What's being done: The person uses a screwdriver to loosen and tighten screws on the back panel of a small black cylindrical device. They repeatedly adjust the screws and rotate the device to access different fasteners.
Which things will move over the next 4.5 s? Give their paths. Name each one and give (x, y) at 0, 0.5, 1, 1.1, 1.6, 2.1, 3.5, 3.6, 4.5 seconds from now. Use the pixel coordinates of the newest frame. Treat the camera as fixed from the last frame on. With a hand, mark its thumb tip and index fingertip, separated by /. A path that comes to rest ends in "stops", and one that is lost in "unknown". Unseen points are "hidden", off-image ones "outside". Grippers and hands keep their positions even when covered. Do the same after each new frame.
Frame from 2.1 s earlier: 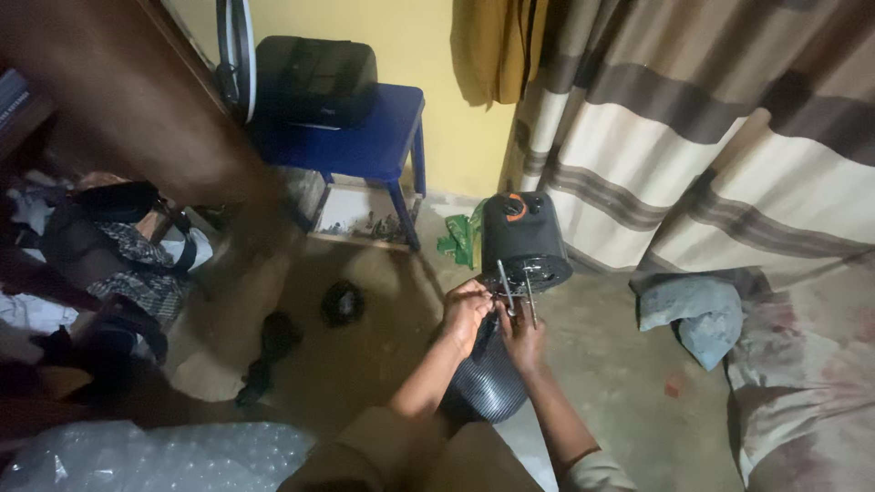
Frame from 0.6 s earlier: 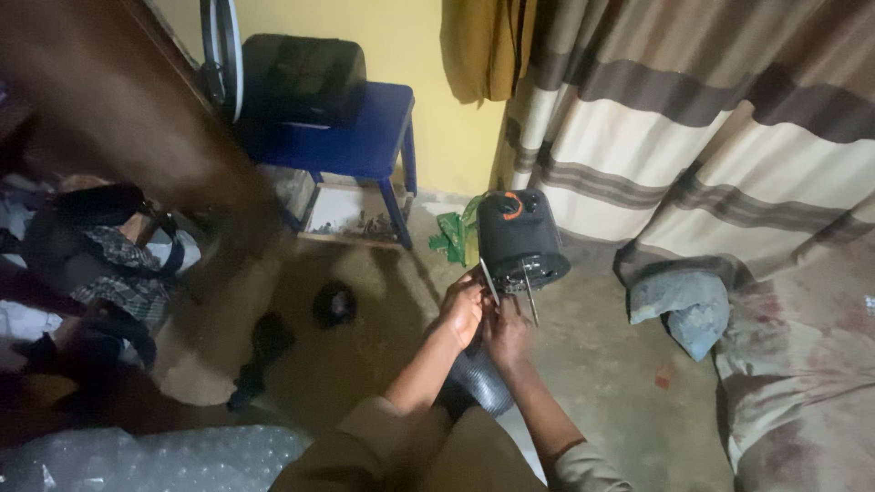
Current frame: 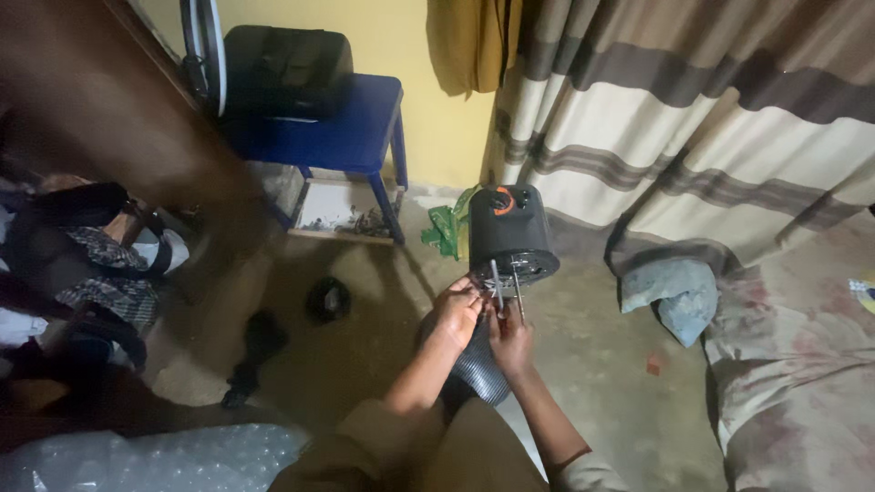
screwdriver with red and white handle: (500, 303) (484, 317) (489, 325) (494, 326) (488, 324) (431, 318) (447, 265) stops
left hand: (476, 291)/(479, 272) (473, 318)/(465, 297) (481, 331)/(490, 328) (486, 332)/(491, 328) (489, 362)/(502, 364) (467, 331)/(475, 326) (479, 280)/(487, 275) stops
right hand: (491, 307)/(498, 309) (477, 327)/(483, 316) (481, 336)/(483, 337) (481, 330)/(485, 326) (475, 334)/(476, 334) (490, 316)/(491, 311) (490, 298)/(502, 303) (491, 298)/(502, 301) (488, 296)/(497, 296)

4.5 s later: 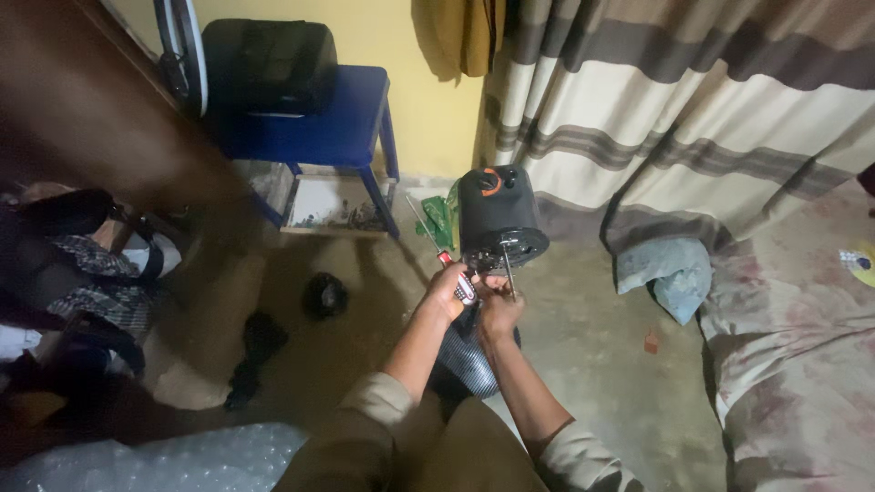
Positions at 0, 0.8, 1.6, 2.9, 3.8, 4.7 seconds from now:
right hand: (479, 280)/(487, 279) (479, 278)/(483, 278) (489, 279)/(484, 274) (483, 272)/(485, 273) (498, 299)/(494, 303) (491, 282)/(493, 280)

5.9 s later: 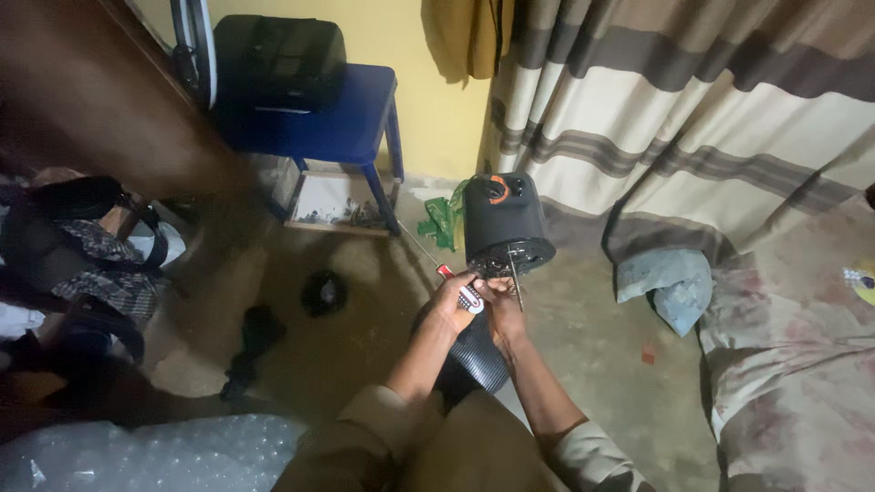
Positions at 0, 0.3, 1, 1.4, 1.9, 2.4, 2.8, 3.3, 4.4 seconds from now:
screwdriver with red and white handle: (437, 265) (439, 265) (440, 264) (438, 275) (437, 276) (434, 277) (434, 280) (439, 277) (433, 282)
black cylindrical fan motor head: (507, 224) (508, 224) (510, 224) (507, 222) (507, 227) (498, 226) (494, 224) (496, 227) (487, 234)
left hand: (474, 271)/(479, 268) (473, 272)/(474, 268) (473, 272)/(479, 269) (474, 275)/(483, 277) (475, 275)/(477, 275) (468, 271)/(473, 268) (467, 274)/(475, 265) (464, 277)/(477, 271) (462, 287)/(466, 280)
right hand: (478, 282)/(495, 281) (484, 281)/(494, 279) (503, 287)/(501, 285) (518, 286)/(549, 253) (509, 288)/(538, 261) (510, 287)/(542, 260) (511, 288)/(540, 255) (505, 294)/(505, 275) (501, 291)/(504, 268)

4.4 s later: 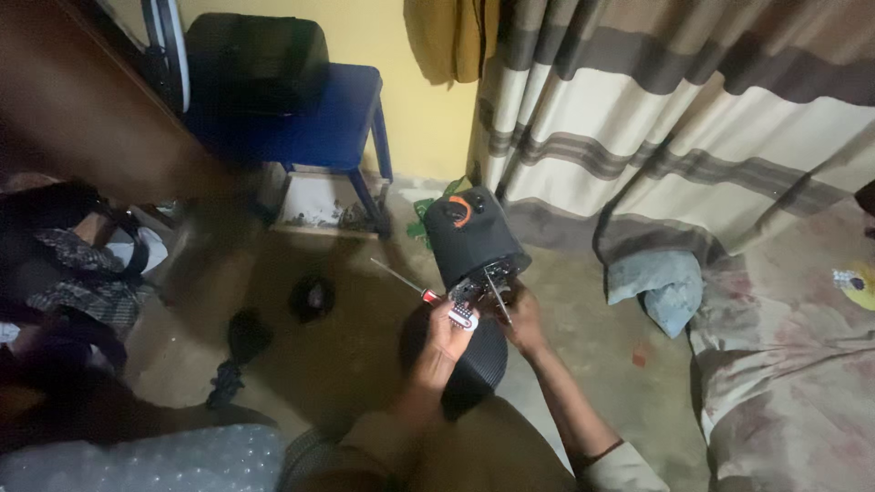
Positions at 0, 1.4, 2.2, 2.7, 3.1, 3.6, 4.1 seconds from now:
screwdriver with red and white handle: (422, 291) (412, 272) stops
black cylindrical fan motor head: (476, 242) (480, 227) stops
left hand: (452, 295)/(456, 288) (447, 278)/(454, 276) stops
right hand: (490, 301)/(494, 277) (474, 298)/(470, 291) (462, 289)/(477, 292) (461, 289)/(467, 292) (461, 289)/(472, 297) (462, 290)/(464, 289) (463, 290)/(463, 291)

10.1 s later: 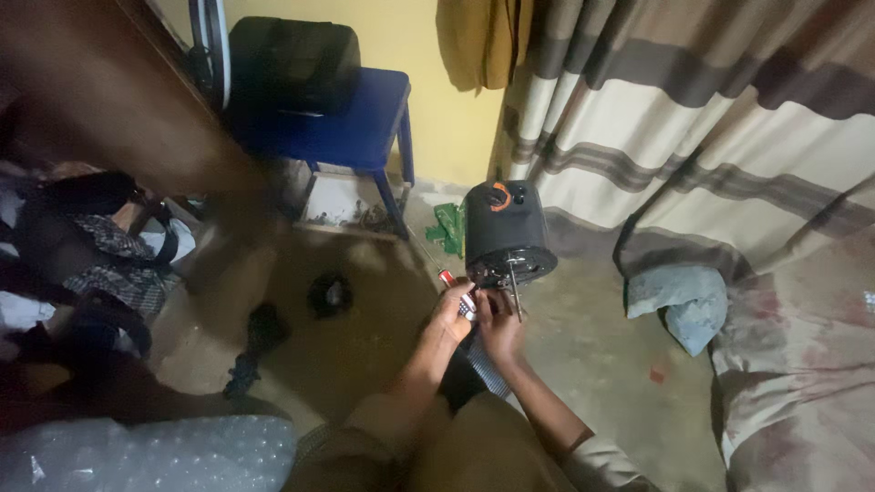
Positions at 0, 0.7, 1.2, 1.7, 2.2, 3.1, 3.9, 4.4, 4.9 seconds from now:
screwdriver with red and white handle: (442, 271) (440, 272) (434, 305) (445, 318) (461, 339) (510, 357) stops
left hand: (472, 282)/(470, 279) (473, 280)/(472, 277) (465, 318)/(471, 321) (474, 331)/(480, 339) (473, 335)/(493, 351) (503, 300)/(511, 297) stops
right hand: (483, 296)/(484, 293) (482, 303)/(484, 301) (492, 339)/(490, 336) (480, 358)/(482, 345) (475, 375)/(479, 348) (510, 391)/(506, 373) (510, 392)/(509, 374) (513, 394)/(515, 371) (513, 394)/(517, 372)

